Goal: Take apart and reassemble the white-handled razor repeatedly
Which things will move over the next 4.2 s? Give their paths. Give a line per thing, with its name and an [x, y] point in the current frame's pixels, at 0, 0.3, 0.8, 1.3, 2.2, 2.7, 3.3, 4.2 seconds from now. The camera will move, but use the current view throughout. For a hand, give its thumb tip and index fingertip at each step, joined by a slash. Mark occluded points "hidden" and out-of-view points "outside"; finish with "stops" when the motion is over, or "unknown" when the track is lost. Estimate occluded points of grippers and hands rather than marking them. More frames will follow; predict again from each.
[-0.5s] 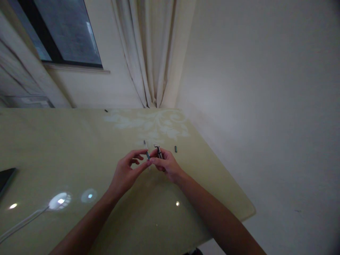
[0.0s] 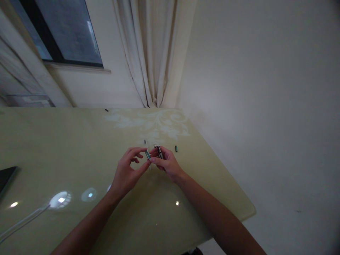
white and black razor handle: [160, 153] [160, 153] [162, 152] [163, 152] [153, 158] [152, 158] [152, 159] [175, 141]
green-striped razor cartridge: [148, 154] [148, 155] [151, 158] [152, 159] [145, 155] [145, 156] [145, 157] [167, 136]
left hand: [150, 160]/[147, 150] [149, 159]/[146, 150] [152, 164]/[152, 150] [153, 164]/[153, 151] [145, 161]/[147, 150] [146, 162]/[146, 150] [148, 164]/[147, 152] [148, 155]/[144, 158]
right hand: [149, 159]/[151, 154] [149, 159]/[151, 155] [153, 154]/[154, 155] [153, 155]/[156, 156] [153, 156]/[151, 167] [153, 155]/[149, 166] [151, 158]/[156, 170] [169, 140]/[170, 142]

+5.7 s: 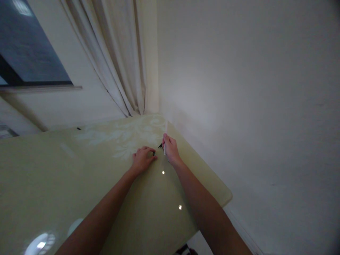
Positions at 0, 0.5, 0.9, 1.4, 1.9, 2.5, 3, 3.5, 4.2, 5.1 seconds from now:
green-striped razor cartridge: [154, 154] [114, 181] [116, 180] [124, 184] [123, 185] [105, 177] [103, 177] [106, 179] [107, 177] [105, 177]
white toothbrush: [165, 138] [126, 166] [128, 167] [130, 166] [127, 168] [125, 169] [126, 169] [127, 170] [130, 168] [128, 174]
left hand: [156, 157]/[155, 152] [123, 184]/[116, 174] [127, 185]/[120, 175] [129, 188]/[126, 185] [129, 188]/[127, 175] [116, 178]/[109, 173] stops
right hand: [165, 133]/[162, 144] [121, 173]/[123, 181] [125, 178]/[128, 182] [126, 178]/[130, 180] [120, 181]/[123, 184] [132, 169]/[126, 161] [132, 169]/[127, 164] [132, 169]/[128, 165] [133, 170]/[130, 167] [133, 173]/[129, 171]

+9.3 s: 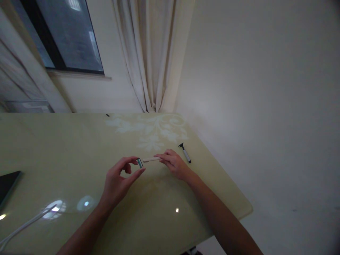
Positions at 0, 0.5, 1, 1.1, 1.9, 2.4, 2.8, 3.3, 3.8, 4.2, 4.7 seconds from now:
green-striped razor cartridge: [140, 163] [139, 162] [140, 164] [140, 164] [142, 167] [141, 165] [140, 158] [171, 154] [172, 154] stops
white toothbrush: [157, 159] [156, 160] [152, 163] [154, 159] [152, 162] [157, 160] [161, 159] [196, 146] [195, 148] stops
left hand: [142, 168]/[137, 160] [141, 167]/[136, 159] [142, 168]/[137, 160] [142, 169]/[137, 160] [143, 170]/[138, 161] [143, 169]/[139, 160] [142, 163]/[137, 155] [174, 157]/[170, 152] [174, 156]/[170, 152] [175, 156]/[171, 151] [176, 156]/[172, 150]
right hand: [158, 161]/[152, 157] [158, 162]/[152, 158] [158, 162]/[151, 157] [158, 161]/[152, 157] [157, 162]/[151, 156] [158, 162]/[152, 157] [158, 159]/[153, 154] [192, 147]/[189, 150] [192, 152]/[190, 150] [190, 151]/[189, 150] [183, 144]/[183, 147]

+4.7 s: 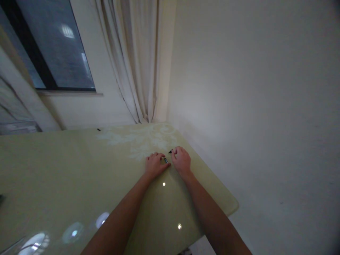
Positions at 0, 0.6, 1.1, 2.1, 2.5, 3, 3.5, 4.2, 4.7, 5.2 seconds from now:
white and black razor handle: [172, 153] [172, 153] [173, 155] [128, 165] [128, 169] [128, 169] [128, 169] [122, 170] [143, 169] [136, 178]
green-striped razor cartridge: [170, 151] [170, 151] [169, 150] [126, 159] [127, 159] [127, 159] [127, 159] [120, 161] [138, 157] [128, 175]
green-striped razor cartridge: [166, 161] [164, 158] [163, 160] [114, 170] [115, 168] [113, 169] [112, 171] [111, 174] stops
white toothbrush: [181, 154] [180, 157] [180, 157] [180, 157] [179, 157] [142, 168] [141, 169] [141, 173] stops
left hand: [168, 163]/[164, 157] [168, 161]/[164, 156] [166, 162]/[164, 158] [115, 171]/[114, 166] [116, 169]/[116, 165] [115, 170]/[114, 166] [121, 163]/[120, 166] [126, 174]/[123, 179] [131, 173]/[133, 177] [128, 175]/[133, 164]
right hand: [174, 150]/[174, 153] [176, 151]/[177, 153] [173, 154]/[175, 154] [129, 164]/[133, 165] [181, 154]/[183, 150] [146, 164]/[144, 162] [142, 170]/[141, 162] [139, 165]/[139, 165] [141, 158]/[135, 167] [134, 169]/[137, 181]

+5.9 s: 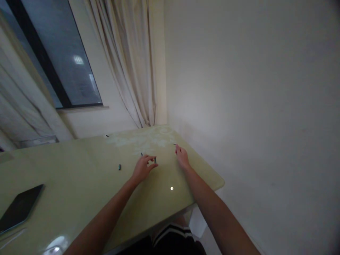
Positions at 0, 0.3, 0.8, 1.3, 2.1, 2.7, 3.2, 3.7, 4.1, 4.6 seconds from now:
white and black razor handle: [177, 149] [179, 148] [175, 149] [149, 155] [146, 162] [148, 161] [148, 160] [151, 161] [149, 164] [147, 166]
green-striped razor cartridge: [155, 161] [165, 153] stops
green-striped razor cartridge: [120, 167] [120, 167] [120, 167] [123, 166] [139, 165] [139, 163] [139, 163] [141, 161] [140, 163] [137, 166]
left hand: [157, 163]/[156, 158] [166, 153]/[163, 150] [125, 163]/[119, 158] [129, 166]/[127, 165] [144, 167]/[142, 159] [143, 166]/[142, 158] [144, 165]/[144, 158] [142, 162]/[144, 160] [141, 162]/[145, 168] [141, 163]/[144, 167]
right hand: [176, 141]/[177, 151] [179, 143]/[177, 152] [174, 145]/[173, 153] [146, 152]/[146, 159] [142, 163]/[140, 167] [143, 164]/[141, 165] [143, 163]/[142, 165] [143, 162]/[144, 163] [142, 165]/[144, 166] [142, 167]/[140, 163]

